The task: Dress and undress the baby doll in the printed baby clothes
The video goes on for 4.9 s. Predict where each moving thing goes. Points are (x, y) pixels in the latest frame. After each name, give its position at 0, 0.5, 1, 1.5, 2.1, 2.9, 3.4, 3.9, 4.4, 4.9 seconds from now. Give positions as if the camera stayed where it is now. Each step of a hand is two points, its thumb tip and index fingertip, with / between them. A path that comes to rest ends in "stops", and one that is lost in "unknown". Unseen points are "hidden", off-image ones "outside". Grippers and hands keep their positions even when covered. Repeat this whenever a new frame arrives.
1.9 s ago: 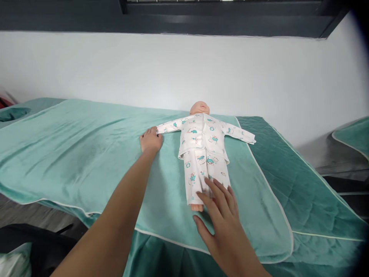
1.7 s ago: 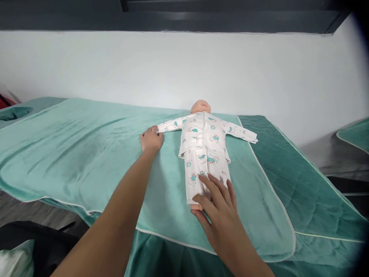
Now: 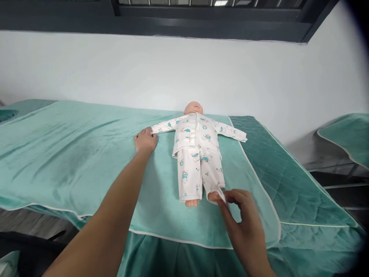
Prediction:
right hand: (221, 201)/(222, 196) (222, 207)/(209, 193) (222, 206)/(206, 193) (218, 211)/(218, 196) (197, 204)/(193, 196) (196, 204)/(194, 202) (198, 205)/(196, 199) (195, 207)/(195, 194) (212, 194)/(213, 180) (198, 148)/(191, 146)

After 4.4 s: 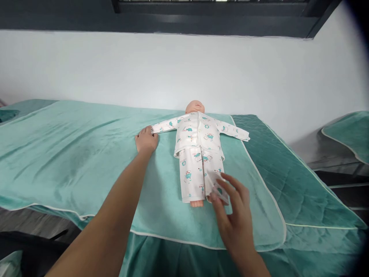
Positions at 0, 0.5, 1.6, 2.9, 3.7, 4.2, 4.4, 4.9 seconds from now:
right hand: (215, 195)/(217, 181) (200, 148)/(193, 145) (205, 160)/(198, 151) (178, 154)/(181, 158) (197, 153)/(193, 152) (202, 156)/(196, 151) (201, 150)/(196, 148) (203, 153)/(198, 153)

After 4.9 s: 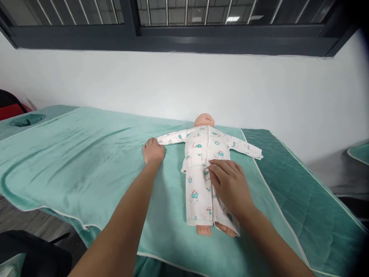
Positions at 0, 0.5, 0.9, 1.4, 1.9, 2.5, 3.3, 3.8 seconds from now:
bundle of cream baby clothes: (12, 267) (12, 267) (12, 267) (12, 267) (12, 267) (12, 267) outside outside
left hand: (159, 144)/(156, 138) (159, 144)/(156, 138) (159, 144)/(156, 137) (159, 144)/(157, 137) (159, 144)/(157, 137) (145, 167)/(144, 155) unknown
right hand: (213, 172)/(208, 171) (240, 170)/(239, 163) (236, 172)/(237, 163) (238, 171)/(235, 165) (238, 172)/(235, 165) (240, 174)/(235, 167) (249, 192)/(244, 175) outside/(212, 264)

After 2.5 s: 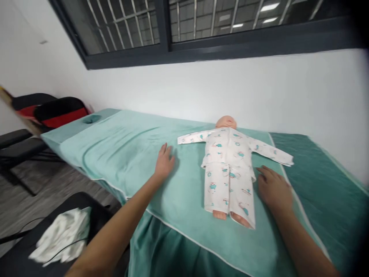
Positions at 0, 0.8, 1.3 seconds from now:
bundle of cream baby clothes: (63, 235) (68, 239) (71, 243)
right hand: (261, 175)/(256, 168) (268, 192)/(265, 176) (219, 264)/(223, 232)

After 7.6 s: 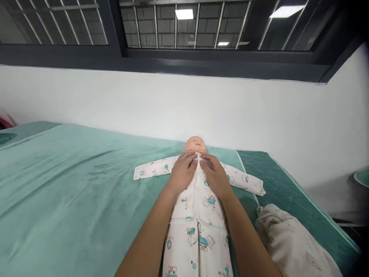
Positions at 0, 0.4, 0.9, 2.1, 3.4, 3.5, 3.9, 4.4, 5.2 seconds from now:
left hand: (196, 160)/(200, 155) (197, 160)/(202, 156) (197, 161)/(203, 156) (199, 170)/(200, 169) (199, 171)/(199, 174) (199, 170)/(199, 174) (199, 170)/(200, 173) (199, 171)/(202, 170) (193, 167)/(194, 169)
right hand: (203, 161)/(201, 156) (204, 162)/(200, 157) (203, 162)/(203, 155) (207, 169)/(204, 170) (205, 170)/(203, 174) (205, 170)/(203, 174) (204, 171)/(201, 173) (205, 169)/(202, 173) (209, 170)/(209, 172)

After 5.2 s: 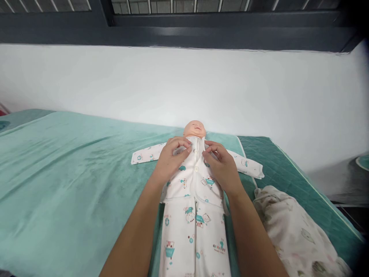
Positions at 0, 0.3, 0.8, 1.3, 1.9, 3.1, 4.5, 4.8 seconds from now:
left hand: (190, 150)/(190, 152) (198, 162)/(195, 166) (196, 166)/(195, 167) (193, 166)/(191, 171) (195, 171)/(193, 174) (192, 170)/(191, 173) (199, 174)/(193, 173) (198, 175)/(193, 172)
right hand: (206, 153)/(206, 154) (207, 152)/(208, 154) (205, 152)/(207, 156) (198, 164)/(199, 168) (197, 175)/(198, 175) (199, 173)/(201, 174) (198, 171)/(199, 173) (198, 171)/(198, 173)

